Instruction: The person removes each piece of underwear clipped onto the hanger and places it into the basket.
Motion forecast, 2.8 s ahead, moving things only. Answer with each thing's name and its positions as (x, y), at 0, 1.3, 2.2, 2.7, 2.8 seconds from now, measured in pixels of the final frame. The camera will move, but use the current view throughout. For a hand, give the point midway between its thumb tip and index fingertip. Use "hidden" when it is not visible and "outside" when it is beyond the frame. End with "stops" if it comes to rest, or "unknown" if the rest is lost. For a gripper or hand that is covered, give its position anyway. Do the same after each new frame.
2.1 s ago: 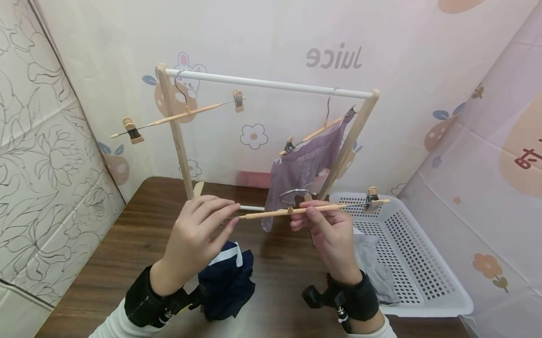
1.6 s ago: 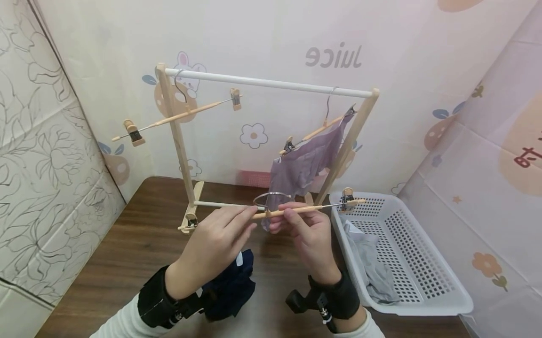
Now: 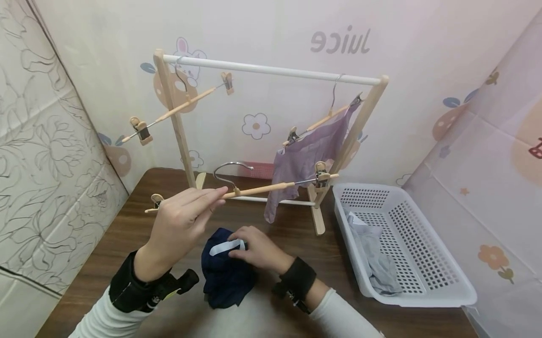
navy blue underwear: (229, 269) (260, 294) (256, 289) (260, 286) (260, 281)
right hand: (236, 248) (305, 298) (265, 263) (279, 254) (286, 249)

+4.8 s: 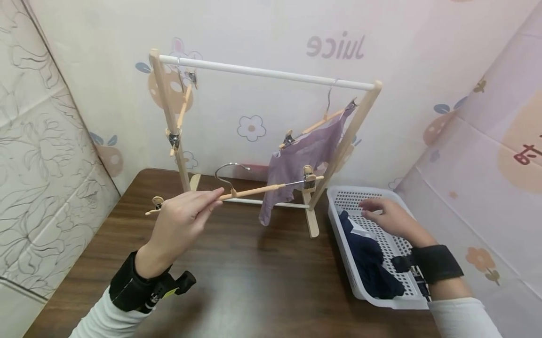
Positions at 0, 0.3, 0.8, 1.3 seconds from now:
wooden clip hanger: (234, 195) (224, 191) (187, 159) (185, 125)
left hand: (230, 198) (222, 194) (182, 164) (179, 131)
right hand: (369, 210) (373, 212) (386, 228) (382, 229)

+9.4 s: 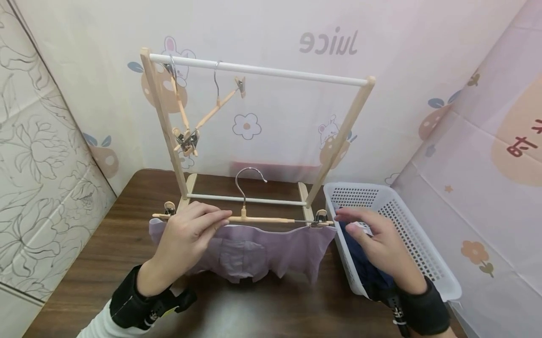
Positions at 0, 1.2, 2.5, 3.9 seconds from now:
light purple underwear: (243, 252) (244, 252) (243, 254) (207, 280)
right hand: (349, 218) (331, 221) stops

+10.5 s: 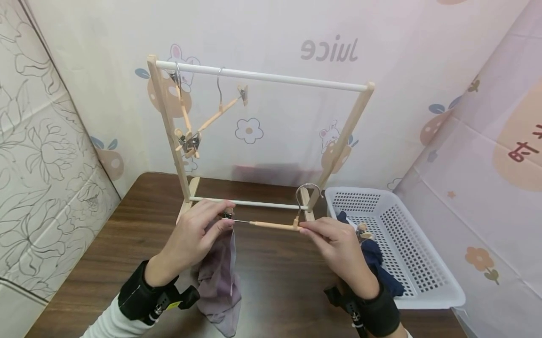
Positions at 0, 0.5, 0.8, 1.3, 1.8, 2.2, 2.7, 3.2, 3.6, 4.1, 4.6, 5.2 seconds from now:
wooden clip hanger: (296, 228) (294, 229) (293, 230) (293, 228) (291, 226) (291, 225) (291, 225) (282, 226) (277, 223) (269, 209) (265, 203) (266, 199)
left hand: (242, 215) (239, 219) (237, 217) (240, 213) (236, 209) (237, 209) (241, 208) (264, 220) (272, 223) (259, 209) (254, 200) (256, 200)
right hand: (310, 232) (307, 233) (306, 233) (306, 232) (304, 230) (305, 230) (303, 230) (296, 229) (291, 227) (295, 221) (230, 264) (213, 290)

